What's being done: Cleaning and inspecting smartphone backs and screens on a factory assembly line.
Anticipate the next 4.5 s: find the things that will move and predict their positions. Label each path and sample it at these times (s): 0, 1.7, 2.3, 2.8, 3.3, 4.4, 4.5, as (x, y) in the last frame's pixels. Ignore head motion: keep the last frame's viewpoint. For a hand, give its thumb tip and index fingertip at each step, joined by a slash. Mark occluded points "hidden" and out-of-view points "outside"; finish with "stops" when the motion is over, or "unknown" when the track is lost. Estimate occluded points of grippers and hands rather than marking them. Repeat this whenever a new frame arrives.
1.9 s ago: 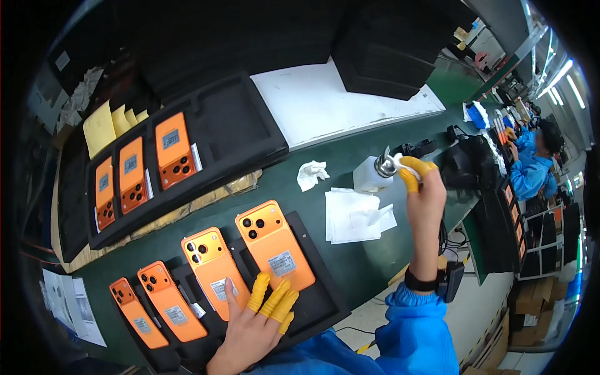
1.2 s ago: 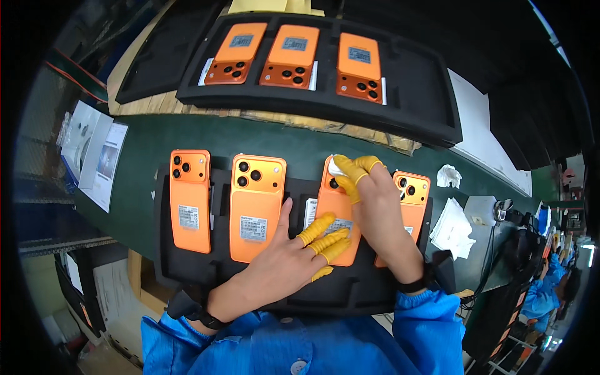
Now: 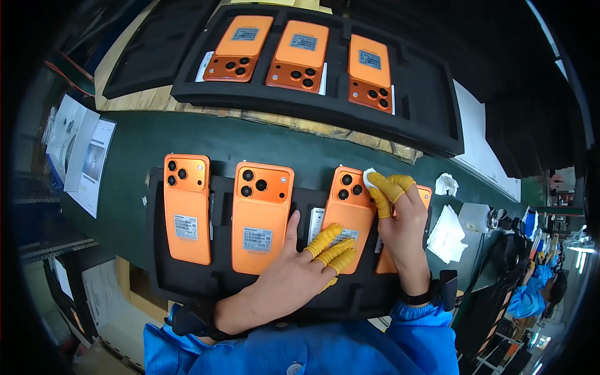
small white cleaning wipe: (369, 178) (379, 176) (341, 192) (266, 181) (265, 184) (279, 161) (281, 162)
left hand: (331, 282)/(335, 258) (325, 280)/(320, 267) (320, 286)/(328, 258) (270, 274)/(272, 246) (264, 269)/(272, 253) (269, 272)/(272, 245) (269, 272)/(272, 245)
right hand: (371, 195)/(375, 176) (369, 192)/(382, 188) (347, 208)/(347, 193) (289, 199)/(263, 177) (285, 203)/(268, 183) (291, 184)/(287, 167) (293, 185)/(289, 168)

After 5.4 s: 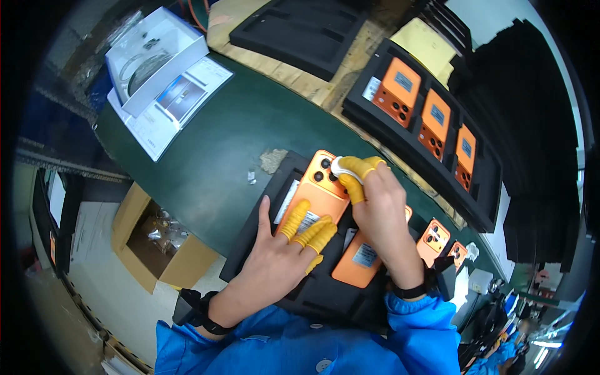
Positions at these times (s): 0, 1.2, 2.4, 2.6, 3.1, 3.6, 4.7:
small white cleaning wipe: (337, 167) (353, 175) (337, 172) (326, 171) (316, 159) hidden (455, 301)
left hand: (315, 260)/(320, 236) (310, 257)/(311, 247) (314, 254)/(322, 230) (313, 256)/(315, 229) (308, 257)/(309, 233) (308, 254)/(303, 232) (175, 193)/(176, 171)
right hand: (350, 186)/(348, 167) (359, 192)/(362, 179) (353, 193)/(341, 175) (336, 190)/(330, 179) (319, 187)/(317, 175) (342, 208)/(349, 200) (439, 307)/(449, 300)

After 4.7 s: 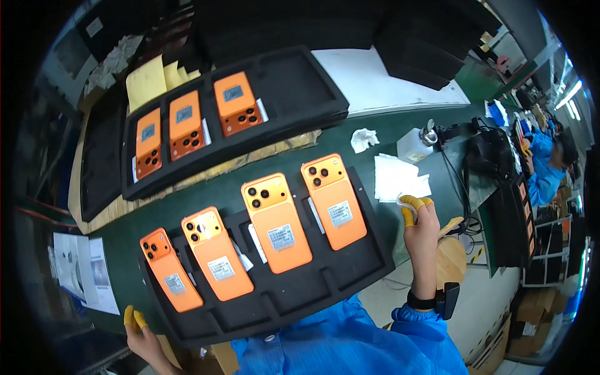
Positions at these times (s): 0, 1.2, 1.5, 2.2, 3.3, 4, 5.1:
small white cleaning wipe: (404, 201) (414, 194) stops
black foam tray with four orange phones: (262, 258) (263, 262) (256, 262) (255, 252) (379, 200) (466, 219) (510, 166)
left hand: (137, 318)/(129, 307) (156, 310)/(156, 299) (146, 311)/(153, 298) (148, 313)/(148, 296) (163, 330)/(124, 304) (260, 292)/(227, 234) (478, 198)/(440, 157)
right hand: (408, 213)/(409, 198) (412, 227)/(407, 221) (422, 218)/(419, 209) (424, 207)/(423, 201) (512, 227)/(487, 182) (518, 259)/(519, 238) (533, 201)/(525, 190)

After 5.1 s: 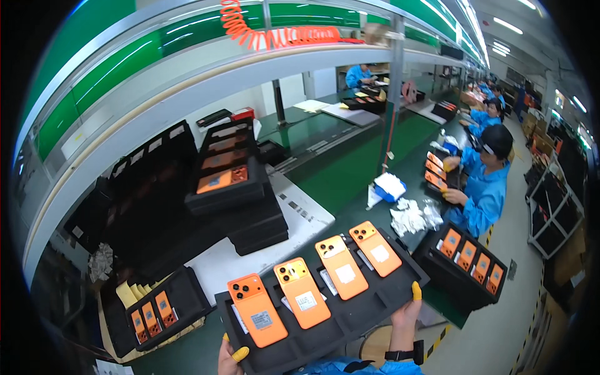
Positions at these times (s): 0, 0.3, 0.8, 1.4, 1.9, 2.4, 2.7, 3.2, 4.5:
black foam tray with four orange phones: (326, 295) (304, 255) (319, 174) (326, 169) (342, 161) (339, 155) (337, 154) (330, 152) (330, 152)
left hand: (249, 350)/(234, 328) (265, 340)/(248, 312) (308, 295)/(284, 282) (322, 263)/(301, 259) (313, 232)/(299, 231) (302, 211)/(297, 213) (311, 249)/(304, 244) (323, 279)/(320, 269) (240, 341)/(235, 329)
right hand: (416, 282)/(407, 272) (416, 245)/(406, 238) (379, 186)/(372, 184) (359, 181)/(354, 184) (351, 192)/(342, 197) (331, 208)/(330, 211) (334, 206)/(331, 204) (342, 187)/(337, 188) (296, 251)/(290, 243)

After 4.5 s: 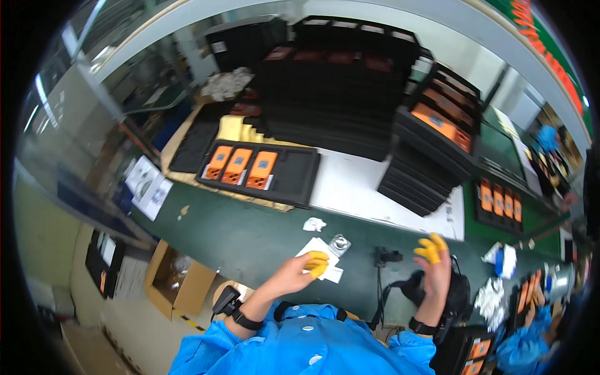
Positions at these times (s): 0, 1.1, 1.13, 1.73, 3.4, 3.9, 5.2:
black foam tray with four orange phones: (444, 108) (444, 112) (444, 111) (439, 138) (435, 186) (427, 206) (231, 156)
stack of black foam phone trays: (433, 136) (416, 157) (416, 157) (421, 157) (421, 199) (391, 211) (248, 166)
left hand: (316, 267)/(322, 253) (393, 126)/(395, 133) (393, 126)/(395, 133) (344, 160)/(355, 163) (386, 167)/(393, 177) (385, 170)/(387, 171) (217, 200)/(225, 194)
right hand: (434, 246)/(434, 234) (476, 163)/(459, 161) (475, 163)/(459, 161) (463, 219)/(450, 208) (439, 231)/(433, 224) (425, 245)/(418, 239) (243, 128)/(239, 133)

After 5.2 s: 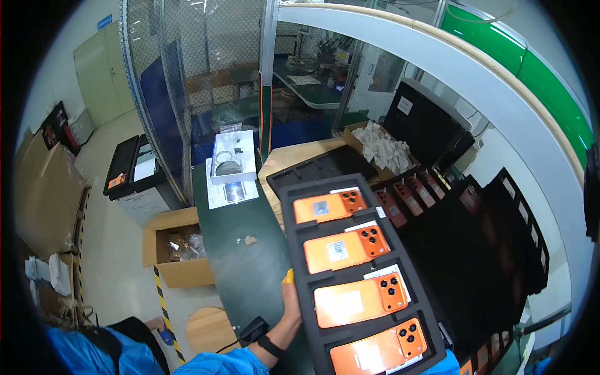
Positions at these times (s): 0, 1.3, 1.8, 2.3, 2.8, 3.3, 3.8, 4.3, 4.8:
black foam tray with four orange phones: (354, 277) (364, 268) (378, 259) (378, 259) (378, 259) (378, 259) (374, 233) (315, 273) (258, 303)
stack of black foam phone trays: (354, 286) (346, 273) (342, 268) stops
left hand: (292, 273)/(304, 271) (313, 289)/(320, 293) (306, 300)/(301, 302) (292, 332)/(293, 336) (222, 316)/(230, 314) (285, 290)/(286, 283) (291, 165)/(296, 160) (234, 179)/(245, 160) (211, 241)/(219, 225)
right hand: (382, 242)/(372, 239) (394, 307)/(388, 300) (403, 334)/(405, 327) outside outside (270, 371)/(277, 367) (405, 344)/(423, 342) outside outside

